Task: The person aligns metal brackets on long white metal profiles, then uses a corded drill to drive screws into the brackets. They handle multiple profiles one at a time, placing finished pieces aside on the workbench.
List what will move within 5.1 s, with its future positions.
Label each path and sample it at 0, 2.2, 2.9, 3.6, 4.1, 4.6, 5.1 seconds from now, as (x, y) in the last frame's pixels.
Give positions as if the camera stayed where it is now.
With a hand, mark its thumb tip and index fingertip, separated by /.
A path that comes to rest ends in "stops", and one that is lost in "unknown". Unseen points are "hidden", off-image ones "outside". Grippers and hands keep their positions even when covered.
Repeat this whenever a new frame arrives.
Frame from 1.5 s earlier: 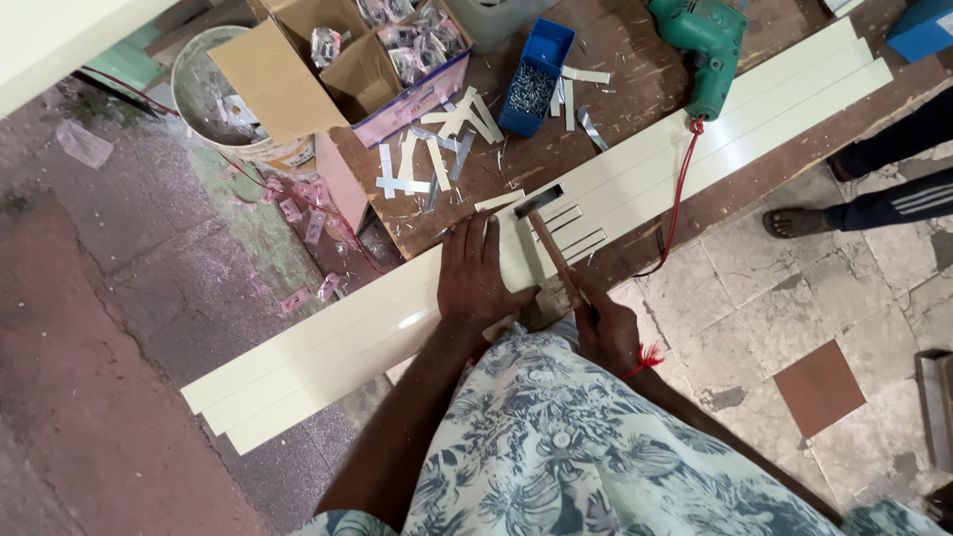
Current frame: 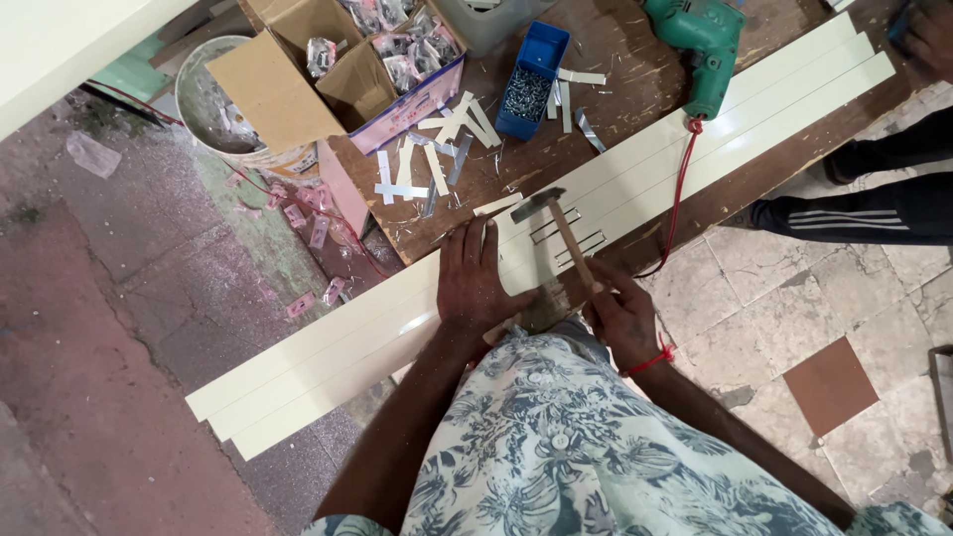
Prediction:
wooden-handled hammer: (569, 243) hidden (515, 162) stops
left hand: (535, 295)/(488, 222) (532, 276)/(484, 208) (533, 292)/(491, 221) stops
right hand: (599, 282)/(589, 263) (593, 140)/(595, 136) (558, 115)/(576, 117) (582, 92)/(582, 86) (589, 205)/(584, 202) (577, 202)/(583, 201) (555, 201)/(560, 212)

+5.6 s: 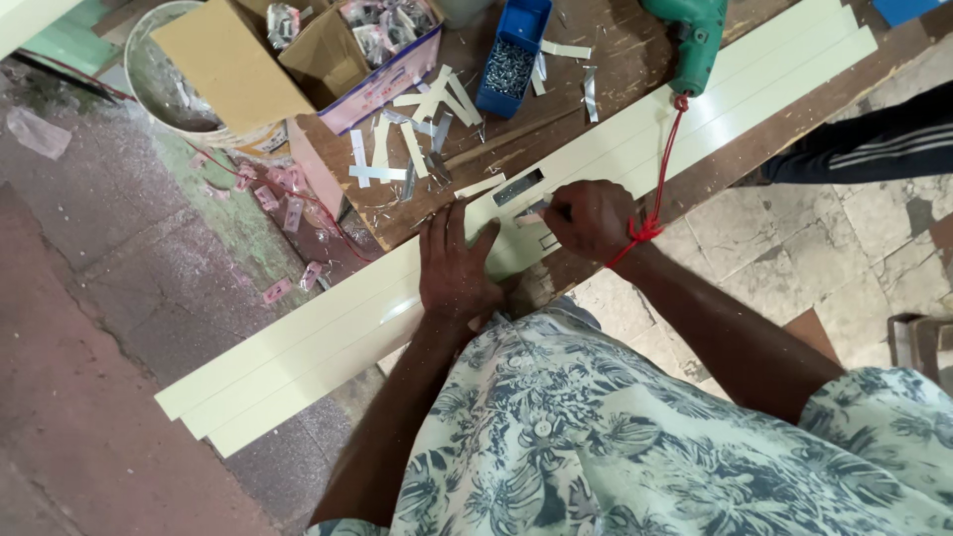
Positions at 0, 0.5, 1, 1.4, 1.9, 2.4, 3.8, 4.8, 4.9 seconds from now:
thin metal cut-out strip: (533, 210) (530, 216) (529, 217) (549, 191) (489, 170) stops
thin metal cut-out strip: (548, 240) (548, 240) (548, 240) (548, 240) (548, 240) (548, 240) (571, 228) (558, 236) (559, 234)
right hand: (545, 216)/(564, 220) (540, 211)/(552, 213) (539, 208)/(554, 214) (558, 184)/(573, 192) (577, 184)/(565, 169) (601, 215)/(611, 214) (563, 244)/(571, 247) (565, 238)/(576, 242) (563, 246)/(579, 250)

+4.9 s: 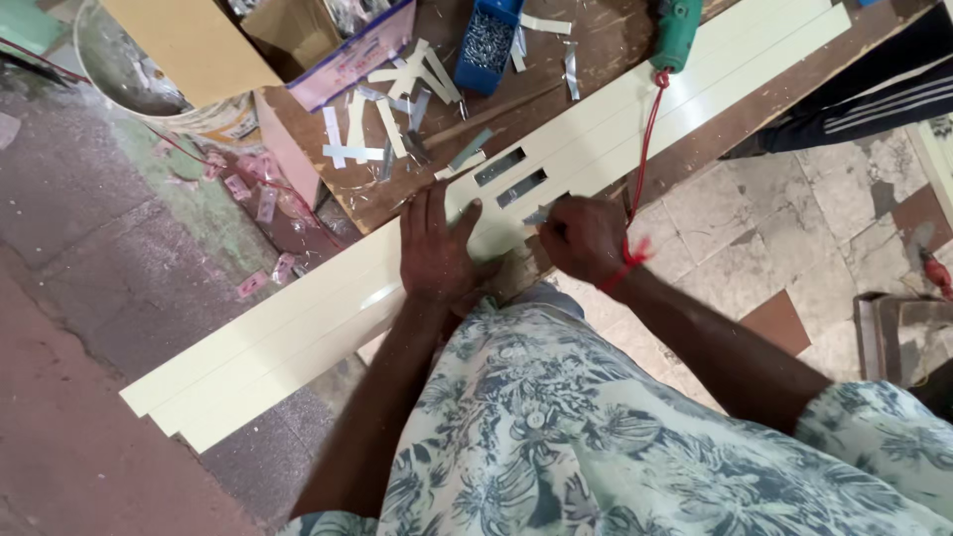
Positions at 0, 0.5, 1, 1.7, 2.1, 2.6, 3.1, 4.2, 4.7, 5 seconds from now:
thin metal cut-out strip: (542, 213) (533, 89) (514, 90) stops
right hand: (546, 226)/(562, 229) (537, 129)/(527, 93) (566, 164)/(567, 149) (540, 270)/(540, 265) (556, 191)/(564, 133) (576, 202)/(570, 201) (569, 205)/(573, 202) (529, 223)/(534, 216) (530, 218)/(539, 219) (520, 218)/(528, 218)

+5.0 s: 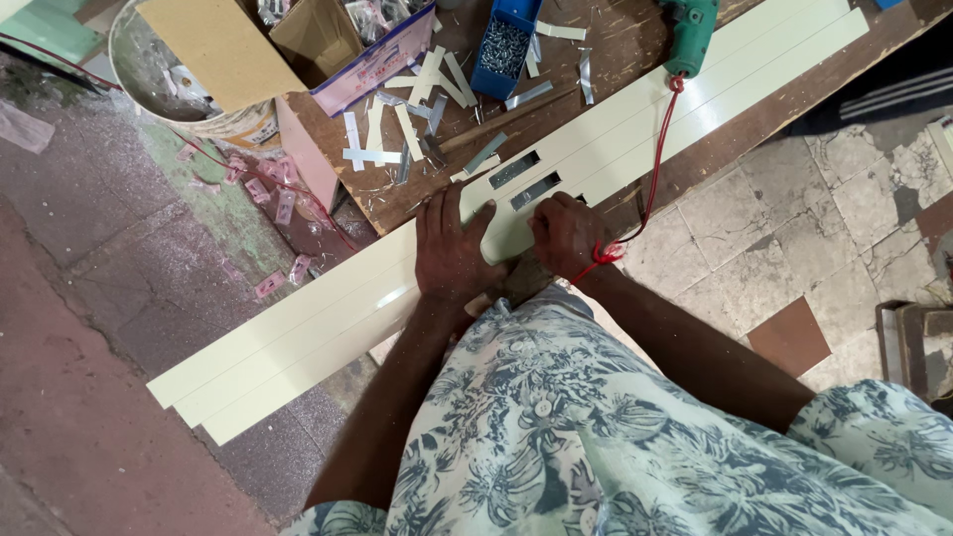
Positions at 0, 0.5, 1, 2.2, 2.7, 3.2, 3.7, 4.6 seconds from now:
right hand: (533, 221)/(541, 221) (541, 203)/(541, 156) (537, 200)/(541, 193) (536, 186)/(540, 182) (534, 241)/(517, 212) (541, 237)/(521, 208) (533, 231)/(522, 203) (575, 197)/(552, 181)

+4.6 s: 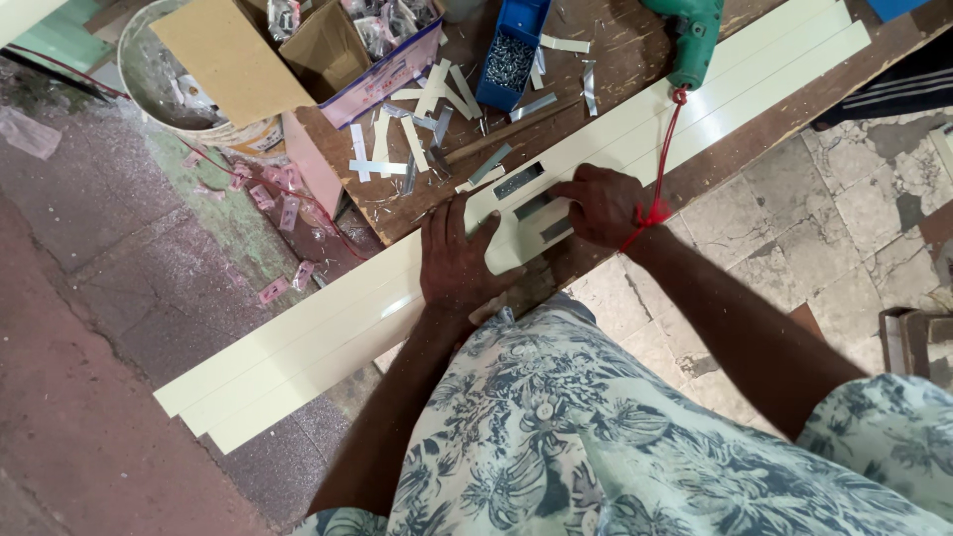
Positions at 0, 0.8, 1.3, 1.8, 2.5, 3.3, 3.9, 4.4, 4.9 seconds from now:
left hand: (521, 271)/(494, 215) (517, 270)/(495, 214) (526, 269)/(495, 214) (520, 270)/(495, 214) (517, 265)/(495, 212) (519, 271)/(493, 217) (491, 263)/(469, 232) (510, 453)/(515, 456) (510, 477)/(509, 480)
right hand: (579, 208)/(556, 192) (570, 192)/(569, 186) (591, 171)/(581, 132) (580, 220)/(557, 186) (528, 238)/(530, 216) (541, 173)/(535, 139) (641, 291)/(638, 283) (734, 329)/(723, 327) (758, 343)/(748, 342)

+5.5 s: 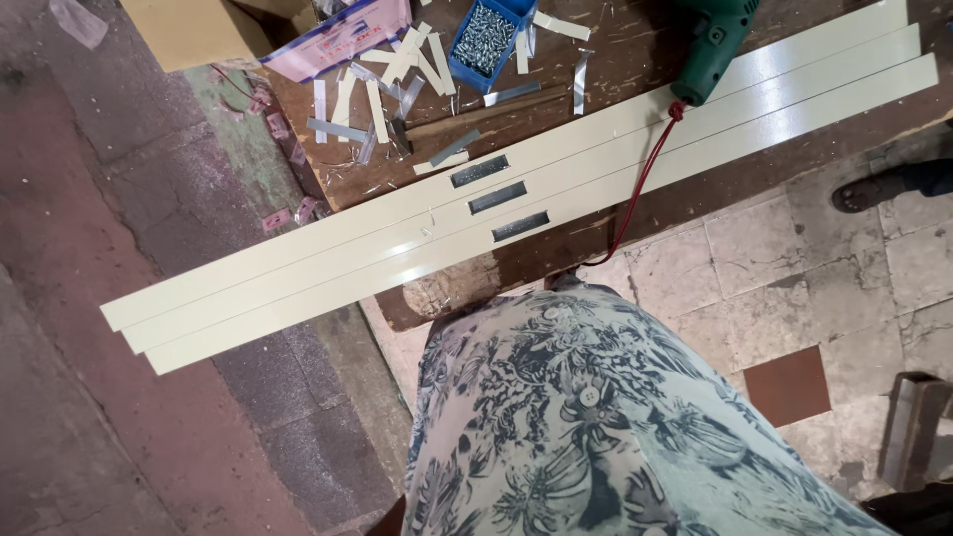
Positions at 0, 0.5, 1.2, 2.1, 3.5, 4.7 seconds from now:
white latch in plastic wrapper: hidden hidden hidden hidden (299, 317) (462, 213)
white latch in plastic wrapper: hidden hidden hidden hidden outside (463, 186)
left hand: (416, 461)/(414, 457) (309, 429)/(289, 410) (441, 272)/(430, 207) (454, 195)/(432, 129) (314, 289)/(275, 268) (458, 219)/(436, 166)
right hand: (716, 392)/(709, 389) (669, 319)/(665, 310) (506, 269)/(500, 237) (400, 225)/(404, 152) outside (437, 241)/(477, 208)

